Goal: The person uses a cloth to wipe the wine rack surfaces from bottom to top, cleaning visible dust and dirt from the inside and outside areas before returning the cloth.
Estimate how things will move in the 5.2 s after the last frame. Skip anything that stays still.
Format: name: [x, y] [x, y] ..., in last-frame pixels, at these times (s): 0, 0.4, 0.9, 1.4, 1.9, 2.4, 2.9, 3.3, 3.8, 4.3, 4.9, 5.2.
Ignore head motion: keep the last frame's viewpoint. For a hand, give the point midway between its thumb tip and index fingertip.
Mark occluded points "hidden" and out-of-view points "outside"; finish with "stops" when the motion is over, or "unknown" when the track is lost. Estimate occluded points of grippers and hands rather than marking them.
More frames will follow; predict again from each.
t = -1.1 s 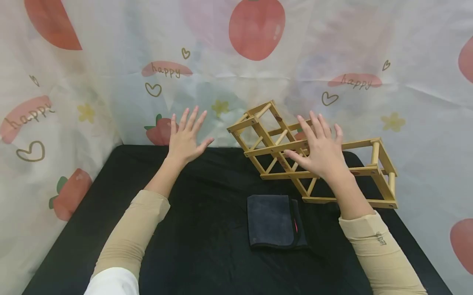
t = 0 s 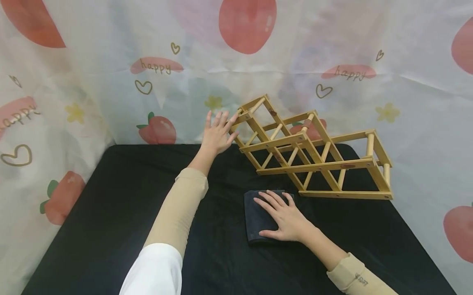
wooden lattice wine rack: [307, 153] [307, 153] [307, 153] [307, 153] [305, 154] [300, 153] [295, 153] [291, 153] [285, 154] [278, 155] stops
dark blue cloth: [271, 216] [271, 216] [270, 214] [270, 212] [270, 212] [271, 211] [271, 212] [272, 212] [272, 212] [273, 213] [274, 210] [277, 209]
left hand: [247, 124] [251, 120] [251, 118] [248, 119] [244, 123] [239, 126] [234, 132] [231, 136] [223, 141] [214, 143] stops
right hand: [266, 214] [265, 226] [265, 222] [266, 222] [266, 222] [266, 222] [267, 222] [267, 222] [267, 221] [268, 222] [270, 219] [276, 220]

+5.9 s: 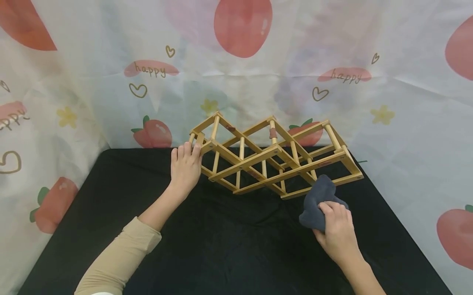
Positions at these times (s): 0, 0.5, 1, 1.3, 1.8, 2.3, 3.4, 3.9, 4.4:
dark blue cloth: [322, 204] [348, 174] [340, 162] [337, 162] [336, 162] [337, 164] [318, 174] [346, 166] [331, 172]
right hand: [325, 212] [348, 180] [332, 168] [327, 165] [326, 163] [323, 161] [305, 173] [329, 165] [318, 172]

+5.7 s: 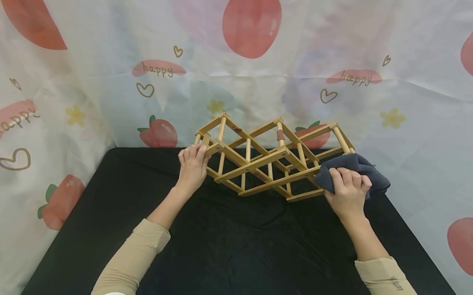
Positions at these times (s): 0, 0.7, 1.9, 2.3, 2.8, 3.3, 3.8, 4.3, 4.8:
dark blue cloth: [351, 175] [348, 169] [292, 129] [288, 132] [287, 133] [290, 133] [293, 124] [295, 124] [302, 121]
right hand: [336, 173] [335, 169] [289, 139] [288, 141] [288, 142] [287, 142] [291, 132] [291, 133] [294, 129]

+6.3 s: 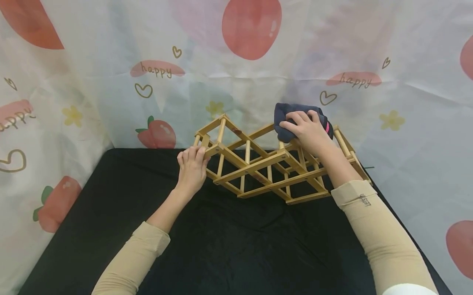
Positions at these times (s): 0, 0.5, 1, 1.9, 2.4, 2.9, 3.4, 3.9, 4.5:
dark blue cloth: [302, 124] [305, 128] [287, 118] [255, 126] [250, 127] [255, 128] [257, 130] stops
right hand: [294, 132] [294, 137] [277, 126] [242, 132] [238, 132] [241, 133] [244, 137] stops

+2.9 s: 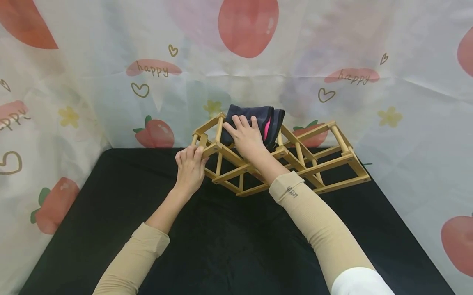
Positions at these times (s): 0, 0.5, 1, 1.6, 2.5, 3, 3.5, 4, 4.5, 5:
dark blue cloth: [253, 126] [255, 128] [257, 129] [258, 130] [259, 130] [258, 115] [275, 101] [294, 136] [295, 191] [280, 187]
right hand: [239, 132] [242, 135] [245, 136] [244, 134] [245, 133] [245, 118] [261, 105] [279, 143] [286, 194] [273, 187]

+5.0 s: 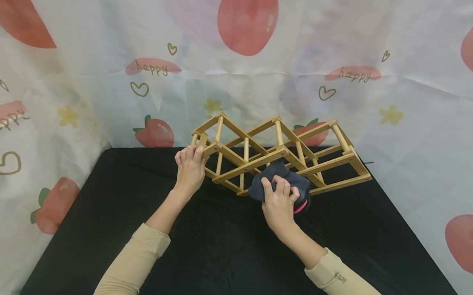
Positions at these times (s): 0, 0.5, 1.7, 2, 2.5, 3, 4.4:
dark blue cloth: [280, 187] [276, 185] [276, 185] [276, 186] [282, 193] [264, 190] [264, 191]
right hand: [273, 187] [266, 179] [259, 179] [260, 180] [263, 191] [249, 189] [249, 187]

